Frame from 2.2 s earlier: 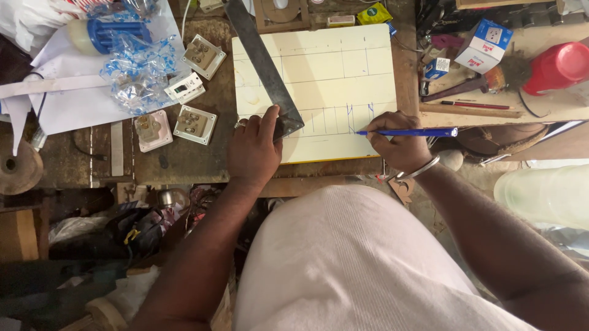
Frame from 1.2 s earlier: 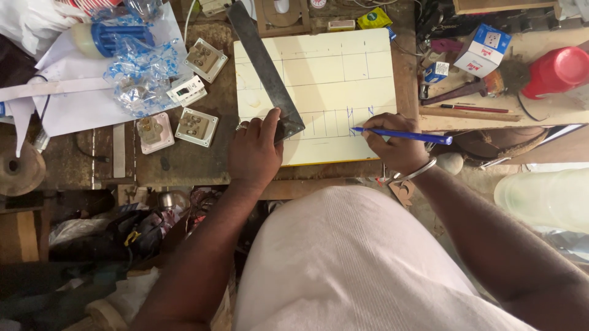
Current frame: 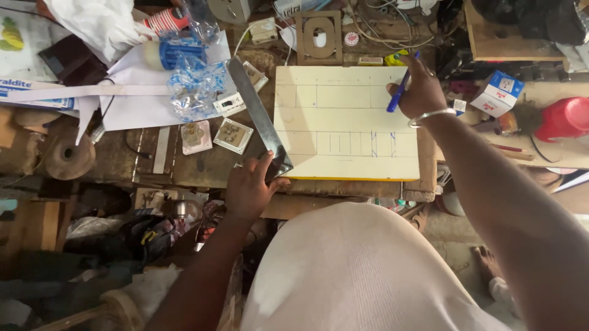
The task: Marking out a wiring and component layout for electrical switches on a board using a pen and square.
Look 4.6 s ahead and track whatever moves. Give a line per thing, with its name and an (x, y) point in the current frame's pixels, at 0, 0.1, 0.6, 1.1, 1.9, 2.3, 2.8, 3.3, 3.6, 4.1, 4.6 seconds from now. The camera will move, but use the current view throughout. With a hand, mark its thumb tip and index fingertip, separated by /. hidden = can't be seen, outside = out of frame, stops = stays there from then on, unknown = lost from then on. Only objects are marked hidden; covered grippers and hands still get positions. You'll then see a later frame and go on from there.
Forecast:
cream board with drawn layout: (345, 122) (346, 124) (374, 140) (415, 151) (358, 159) (338, 149) (350, 156) (354, 153) (352, 150) (344, 146) (347, 136)
metal try square: (260, 120) (259, 121) (272, 112) (294, 111) (285, 111) (289, 148) (259, 108) (325, 99) (349, 130) (362, 135) (359, 136)
blue pen: (400, 89) (396, 89) (482, 156) (544, 219) (437, 261) (438, 151) (432, 222) (420, 216) (416, 214) (418, 204) (415, 162)
left hand: (288, 182)/(269, 153) (287, 184)/(270, 153) (278, 179)/(279, 152) (293, 175)/(290, 150) (298, 179)/(290, 156) (300, 222)/(291, 189) (271, 176)/(270, 146) (292, 81)/(285, 89) (347, 82)/(328, 78) (362, 82)/(346, 86) (359, 83)/(344, 86)
right hand: (390, 88)/(403, 59) (386, 87)/(398, 60) (454, 133)/(461, 131) (516, 183)/(516, 181) (410, 239)/(406, 232) (420, 137)/(435, 126) (411, 217)/(424, 196) (407, 201)/(427, 192) (401, 201)/(423, 190) (398, 195)/(415, 180) (392, 146)/(393, 144)

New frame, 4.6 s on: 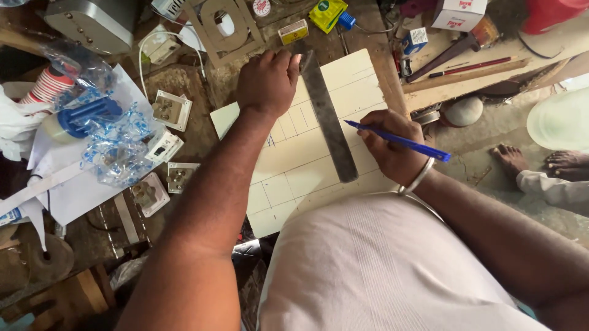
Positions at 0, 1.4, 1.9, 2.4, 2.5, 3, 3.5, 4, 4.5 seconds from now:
metal try square: (327, 118) (326, 119) (337, 113) (341, 111) (341, 111) (340, 112) (339, 112) (346, 110) (345, 109)
blue pen: (398, 140) (383, 117) (413, 131) (406, 132) (405, 133) (399, 136) (387, 108) (412, 140) (406, 139)
left hand: (298, 58)/(285, 68) (297, 58)/(283, 70) (307, 70)/(305, 53) (307, 73)/(309, 58) (308, 73)/(310, 58) (309, 72)/(312, 59) (307, 73)/(311, 59) (303, 75)/(316, 60) (302, 74)/(315, 62)
right hand: (364, 131)/(364, 126) (349, 116)/(348, 112) (380, 119)/(381, 112) (373, 121)/(374, 115) (373, 121)/(373, 116) (369, 127)/(369, 120) (359, 102)/(357, 97) (380, 126)/(382, 118) (374, 128)/(377, 120)

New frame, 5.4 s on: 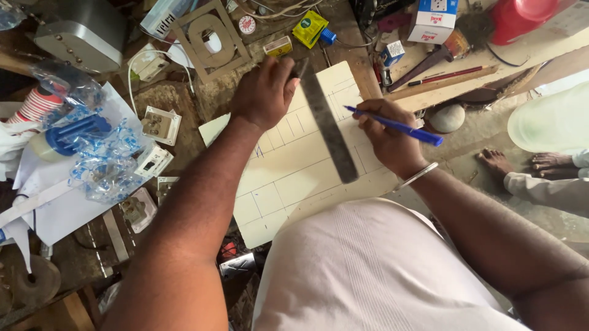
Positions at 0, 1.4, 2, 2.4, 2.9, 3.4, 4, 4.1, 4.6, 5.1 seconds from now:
blue pen: (394, 125) (392, 124) (390, 123) (390, 121) (391, 120) (389, 88) (387, 66) (387, 66) (385, 67) (382, 69)
left hand: (297, 81)/(288, 64) (294, 77)/(277, 66) stops
right hand: (362, 116)/(359, 110) (356, 121)/(358, 117) (356, 119)/(356, 114) (357, 116)/(358, 111) (357, 116)/(359, 111) (352, 95)/(351, 89) (352, 91)/(349, 87) (352, 91)/(349, 88) (352, 91)/(348, 87) (345, 90)/(345, 86)

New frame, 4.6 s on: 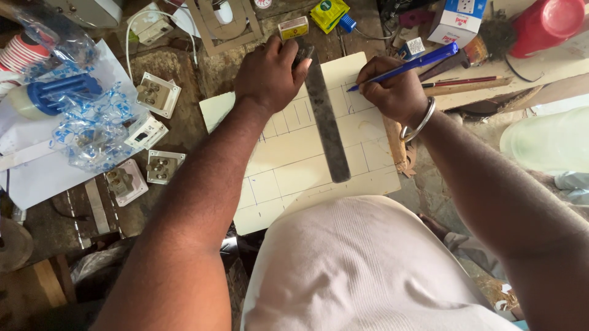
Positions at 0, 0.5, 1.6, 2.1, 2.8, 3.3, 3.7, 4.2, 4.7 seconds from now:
metal try square: (325, 117) (325, 117) (325, 116) (320, 118) (311, 119) stops
blue pen: (403, 68) (401, 70) (404, 66) (393, 92) (369, 106) (368, 108) (367, 107) (366, 107) (379, 104)
left hand: (307, 63)/(290, 48) (308, 63)/(290, 48) (307, 64)/(290, 49) (306, 61)/(285, 51) (297, 57)/(275, 56) stops
right hand: (366, 87)/(363, 83) (359, 86)/(359, 81) (367, 85)/(362, 83) (350, 98)/(352, 92) (337, 106)/(337, 100) (338, 106)/(337, 102) (339, 103)/(338, 96) (337, 101)/(337, 96) (342, 106)/(342, 100)

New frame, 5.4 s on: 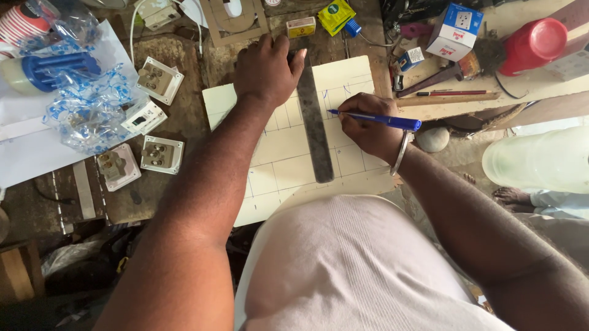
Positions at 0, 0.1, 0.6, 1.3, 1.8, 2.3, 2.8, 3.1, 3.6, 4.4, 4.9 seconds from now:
cream board with drawn layout: (300, 141) (300, 141) (300, 141) (300, 141) (300, 141) (300, 141) (309, 136) (326, 137) (355, 106) (289, 109) (290, 104)
metal try square: (311, 115) (311, 114) (311, 115) (311, 115) (283, 121) (141, 251) (164, 243) (163, 236) (138, 146) (273, 154) (316, 142)
blue pen: (375, 119) (375, 118) (378, 118) (387, 113) (388, 109) (389, 103) (397, 73) (464, 118) (484, 168) (368, 178) (374, 175)
left hand: (302, 53)/(280, 50) (302, 53)/(280, 50) (301, 53)/(279, 48) (302, 52)/(279, 50) (241, 46)/(236, 54) (161, 185)/(201, 200) (191, 201)/(228, 221) (195, 185)/(229, 202) (218, 97)/(240, 115) (257, 212)/(271, 191) (294, 198)/(316, 181)
right hand: (342, 117)/(344, 110) (342, 117)/(343, 110) (348, 118)/(347, 115) (351, 114)/(352, 112) (354, 105)/(354, 101) (355, 101)/(353, 95) (374, 59)/(383, 49) (434, 102)/(444, 93) (465, 137)/(476, 133) (347, 178)/(360, 150) (349, 178)/(359, 150)

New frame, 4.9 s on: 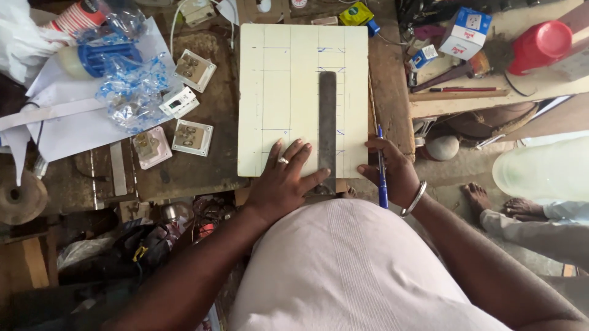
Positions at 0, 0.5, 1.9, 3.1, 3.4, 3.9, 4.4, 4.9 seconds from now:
blue pen: (382, 167) (382, 166) (392, 139) (380, 127) (378, 128) (377, 129) (373, 122) (373, 119)
right hand: (359, 170)/(368, 144) (359, 168)/(367, 140) (368, 129)/(367, 109) (352, 123)/(351, 116) (352, 125)/(350, 117) (350, 126)/(349, 120) (348, 120)/(346, 111) (345, 116)/(346, 109)

